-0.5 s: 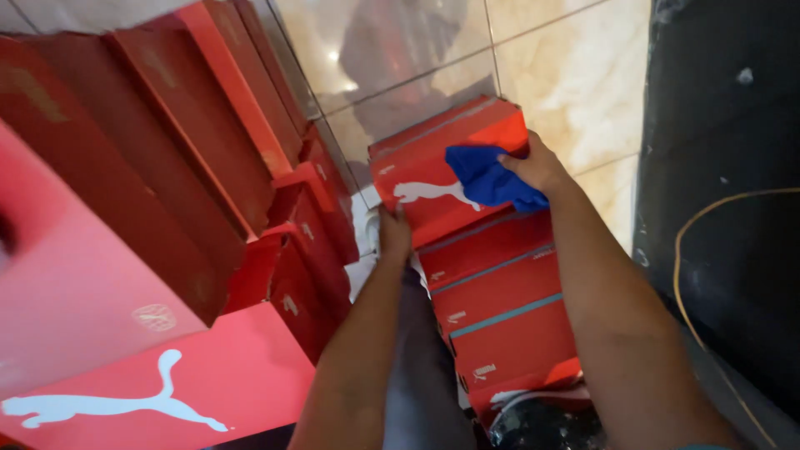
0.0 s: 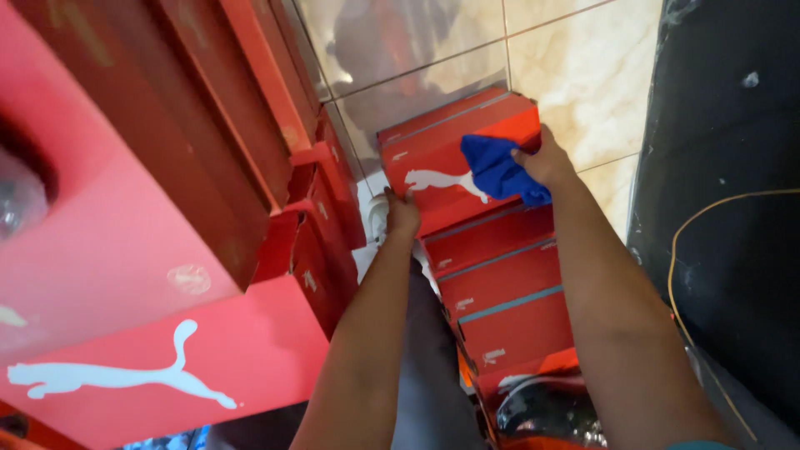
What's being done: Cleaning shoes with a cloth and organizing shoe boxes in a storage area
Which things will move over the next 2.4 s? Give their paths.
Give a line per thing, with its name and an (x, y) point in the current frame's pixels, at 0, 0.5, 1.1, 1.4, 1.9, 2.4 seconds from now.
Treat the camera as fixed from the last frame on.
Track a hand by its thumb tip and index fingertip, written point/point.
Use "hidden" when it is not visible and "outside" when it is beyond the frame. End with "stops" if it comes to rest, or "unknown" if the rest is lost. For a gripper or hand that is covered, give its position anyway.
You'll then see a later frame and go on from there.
blue cloth: (502, 170) (543, 113) (222, 417) (176, 377) (283, 285) (240, 358)
red Puma shoe box: (458, 162) (447, 192) stops
left hand: (407, 190)/(387, 188) (388, 242)/(415, 235) (191, 419)/(205, 363) (160, 378)/(155, 336) (156, 300)/(64, 286) (169, 399)/(171, 386)
right hand: (510, 149)/(535, 126) (552, 104)/(553, 108) (216, 407)/(203, 390) (145, 428)/(173, 365) (284, 284)/(370, 237) (267, 372)/(246, 372)

